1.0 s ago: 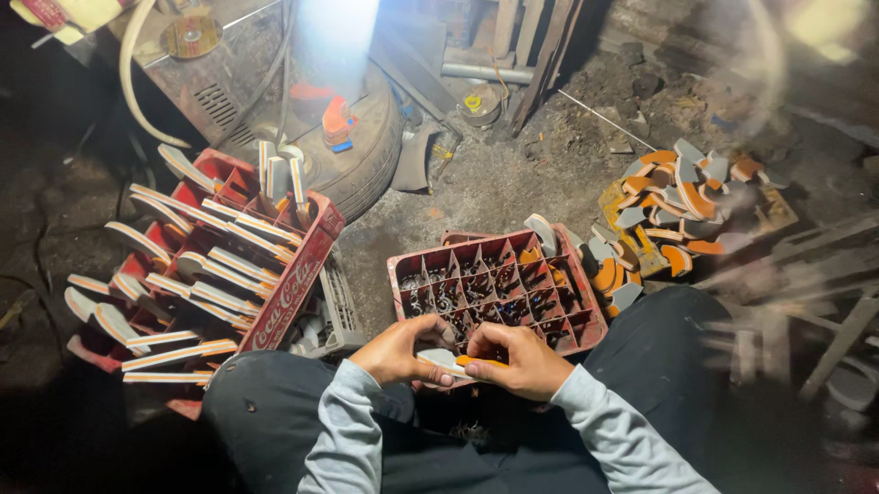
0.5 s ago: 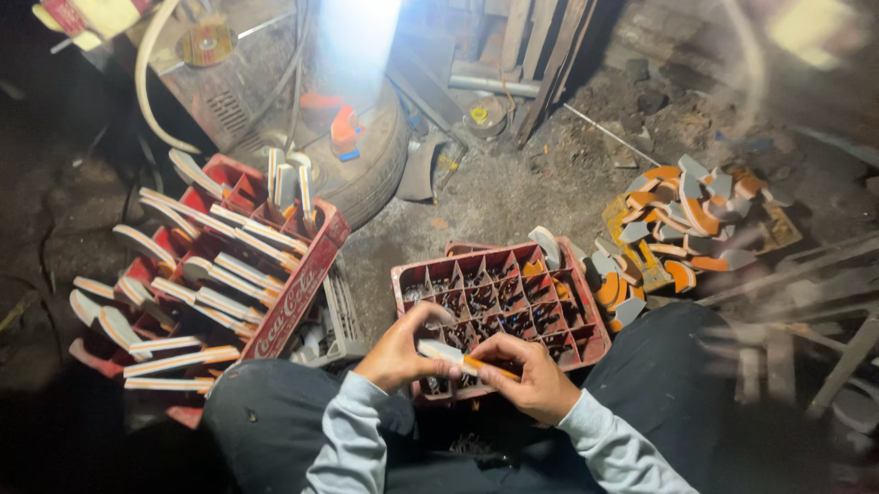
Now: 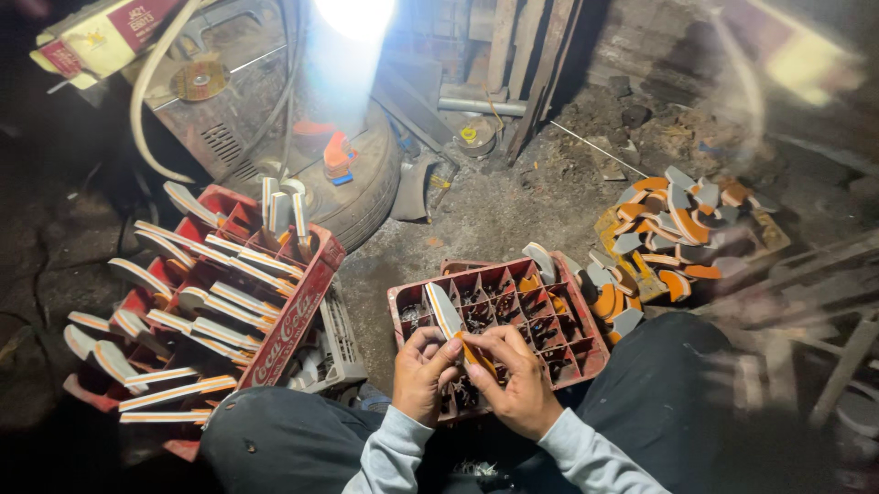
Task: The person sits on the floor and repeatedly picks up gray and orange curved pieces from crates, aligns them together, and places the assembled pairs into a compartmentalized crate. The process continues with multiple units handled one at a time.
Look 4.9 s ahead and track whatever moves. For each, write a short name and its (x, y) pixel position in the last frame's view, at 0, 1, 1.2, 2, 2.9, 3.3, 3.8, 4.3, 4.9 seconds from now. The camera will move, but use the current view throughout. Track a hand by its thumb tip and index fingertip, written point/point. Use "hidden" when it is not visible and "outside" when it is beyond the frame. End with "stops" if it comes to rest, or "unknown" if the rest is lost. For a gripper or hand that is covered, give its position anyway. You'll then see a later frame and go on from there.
gray and orange curved piece: (459, 336) (447, 333) (444, 334) (428, 329) (427, 329) (420, 329) (436, 334) stops
left hand: (453, 344)/(448, 337) (435, 339)/(434, 323) (432, 335)/(431, 318) (407, 326)/(417, 313) (405, 329)/(417, 311) (398, 326)/(416, 312) (410, 331)/(428, 320) (416, 334)/(433, 320) (418, 336)/(436, 324)
right hand: (471, 369)/(466, 338) (468, 387)/(459, 350) (464, 392)/(455, 352) (455, 378)/(462, 357) (456, 386)/(463, 362) (477, 382)/(476, 342) (475, 379)/(467, 360) (473, 387)/(468, 369) (484, 396)/(468, 356)

